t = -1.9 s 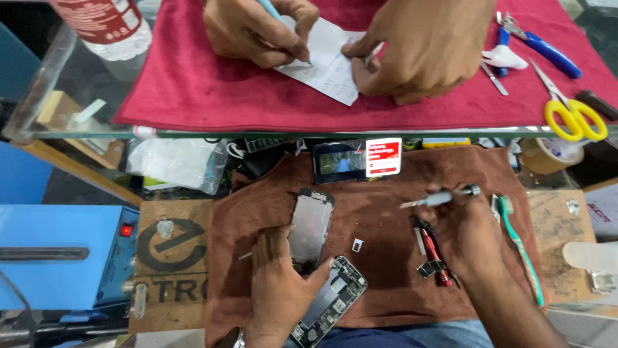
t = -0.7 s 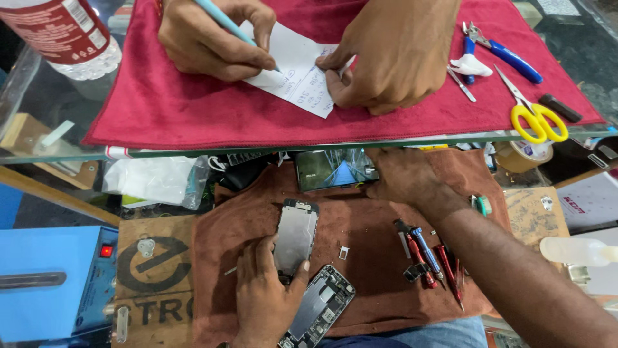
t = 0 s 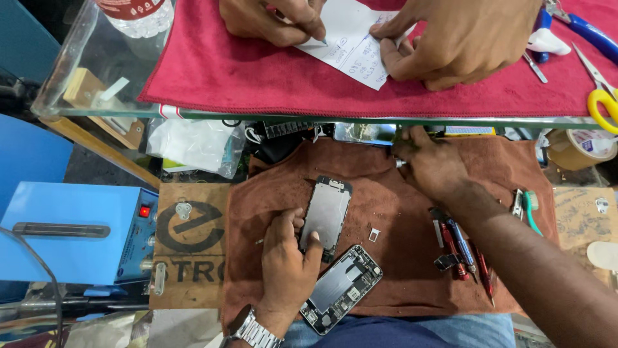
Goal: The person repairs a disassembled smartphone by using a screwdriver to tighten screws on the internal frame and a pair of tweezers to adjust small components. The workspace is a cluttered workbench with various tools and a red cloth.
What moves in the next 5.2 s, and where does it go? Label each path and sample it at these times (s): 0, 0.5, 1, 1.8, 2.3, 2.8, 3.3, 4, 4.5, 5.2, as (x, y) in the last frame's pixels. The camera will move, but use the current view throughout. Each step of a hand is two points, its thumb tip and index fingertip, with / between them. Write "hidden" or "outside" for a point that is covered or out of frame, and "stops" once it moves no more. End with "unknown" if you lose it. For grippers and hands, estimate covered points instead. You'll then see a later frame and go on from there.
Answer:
opened silver phone chassis: (340, 289) (340, 289) (347, 287) (287, 224) (293, 194) (332, 208) (426, 273) (454, 288) (458, 291) (466, 295)
silver precision screwdriver: (402, 164) (411, 187) (424, 202) (431, 204) (406, 221) (428, 220) outside (593, 255) (592, 264) (606, 285)
black smartphone with lit screen: (372, 133) (384, 135) stops
left hand: (315, 235)/(300, 211) (319, 240)/(303, 210) (368, 302)/(345, 248) (292, 204)/(281, 180) (195, 156)/(277, 130) (256, 160)/(336, 141) (443, 233)/(457, 193) (477, 248)/(501, 226) (486, 257)/(505, 236) (483, 259)/(505, 238)
right hand: (403, 166)/(395, 151) (410, 201)/(411, 170) (418, 214)/(431, 185) (415, 209)/(453, 177) (388, 229)/(420, 205) (411, 224)/(448, 202) (614, 259)/outside (553, 264)/outside (552, 266)/outside (555, 271)/outside

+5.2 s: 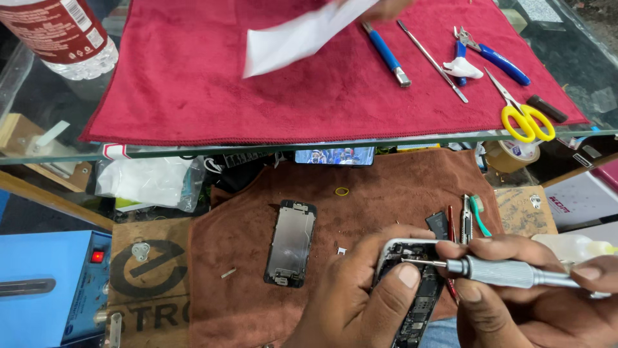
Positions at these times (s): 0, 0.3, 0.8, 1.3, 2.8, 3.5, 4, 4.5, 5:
silver precision screwdriver: (508, 275) (513, 286) (508, 288) (511, 294) (507, 307) (513, 271) (511, 275) (516, 280) (517, 287)
left hand: (406, 269)/(428, 245) (400, 261)/(424, 243) (406, 269)/(431, 252) (405, 270)/(435, 253) (409, 284)/(422, 254) (411, 263)/(415, 250) (412, 256)/(413, 256) stops
right hand: (471, 268)/(524, 244) (469, 274)/(490, 255) (462, 279)/(491, 257) (466, 283)/(496, 262) (459, 295)/(492, 279) (475, 266)/(579, 267) (468, 269)/(577, 267) (470, 273)/(572, 263) (476, 282)/(573, 273)

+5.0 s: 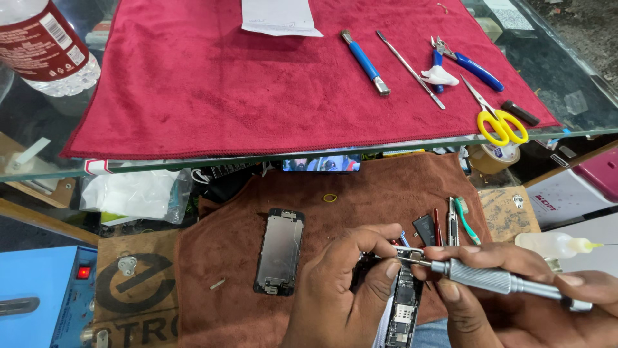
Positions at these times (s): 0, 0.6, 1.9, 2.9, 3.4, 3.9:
opened silver phone chassis: (393, 306) (386, 302) (374, 292) (360, 277) stops
silver precision screwdriver: (492, 281) (473, 287) (439, 289) (422, 276) (413, 272) (414, 277)
left hand: (396, 259)/(391, 255) (389, 271)/(392, 230) (376, 254)/(376, 233) (362, 242)/(361, 223) stops
right hand: (455, 279)/(541, 264) (436, 285)/(453, 265) (458, 297)/(461, 266) (431, 277)/(428, 246) (431, 288)/(438, 243) (419, 275)/(417, 240)

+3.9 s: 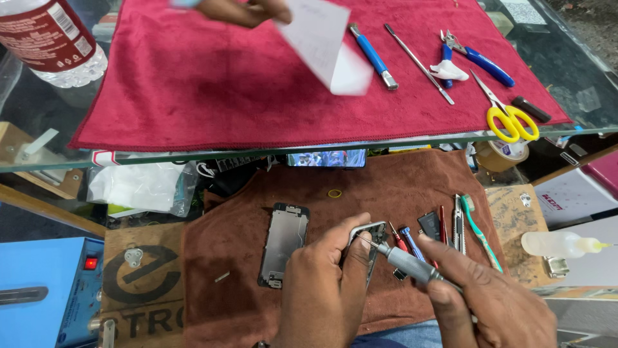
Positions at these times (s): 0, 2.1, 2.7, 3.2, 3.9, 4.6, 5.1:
opened silver phone chassis: (366, 269) hidden (124, 230) (326, 278) (378, 302) (383, 298) (385, 293)
silver precision screwdriver: (421, 272) hidden hidden hidden hidden (478, 263) (482, 257)
right hand: (426, 269)/(425, 234) (405, 128)/(408, 118) (344, 236)/(338, 223) (345, 236)/(347, 228) (409, 253)/(412, 237) (501, 240)/(514, 244) (485, 255)/(535, 255)

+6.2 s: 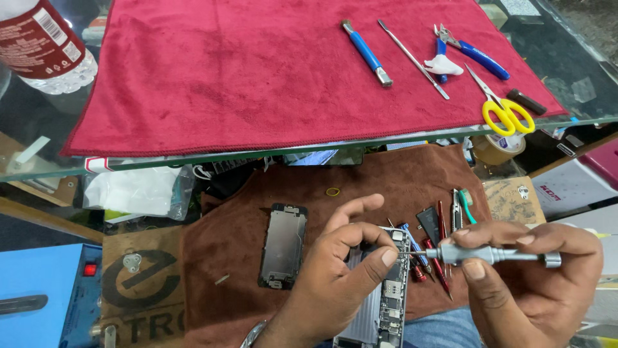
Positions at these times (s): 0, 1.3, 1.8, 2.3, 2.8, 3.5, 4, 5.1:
opened silver phone chassis: (377, 294) (376, 291) (379, 291) (375, 289) (371, 287) (366, 275) (358, 267) (245, 229)
silver precision screwdriver: (478, 255) (466, 254) (449, 263) (429, 269) (419, 267) (421, 262) (411, 262) (449, 211)
left hand: (394, 253)/(394, 255) (391, 259)/(390, 221) (392, 261)/(393, 226) (381, 256)/(382, 220) (378, 250)/(374, 223) (369, 244)/(370, 216) (361, 237)/(361, 209) (228, 195)/(227, 163)
right hand: (472, 258)/(531, 244) (438, 254)/(523, 232) (423, 263)/(493, 246) (416, 277)/(469, 262) (404, 282)/(456, 263) (441, 254)/(443, 239) (417, 274)/(425, 245) (467, 214)/(494, 192)

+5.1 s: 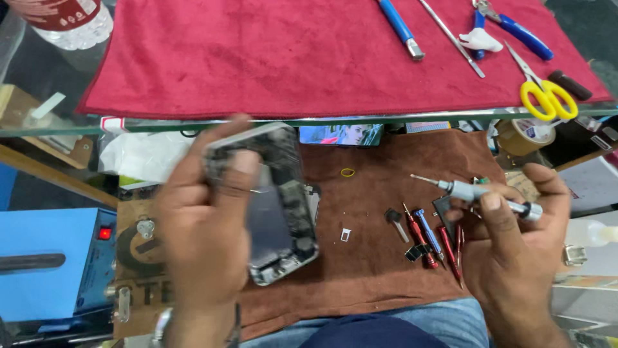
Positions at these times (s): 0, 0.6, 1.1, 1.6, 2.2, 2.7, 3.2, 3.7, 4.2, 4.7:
opened silver phone chassis: (261, 203) (199, 194) (153, 187) (370, 266) (384, 285) (378, 273) (372, 266) (369, 267) (372, 268) (378, 273)
silver precision screwdriver: (475, 195) (425, 204) (381, 221) (408, 225) (462, 234) (472, 206) (466, 218) (458, 226) (467, 220) (454, 219)
right hand: (496, 199)/(527, 177) (428, 202)/(443, 190) (375, 226)/(373, 215) (378, 226)/(384, 221) (418, 235)/(416, 222) (515, 176)/(481, 187) (445, 228)/(500, 181) (435, 241)/(492, 198) (444, 233)/(515, 185) (432, 229)/(499, 187)

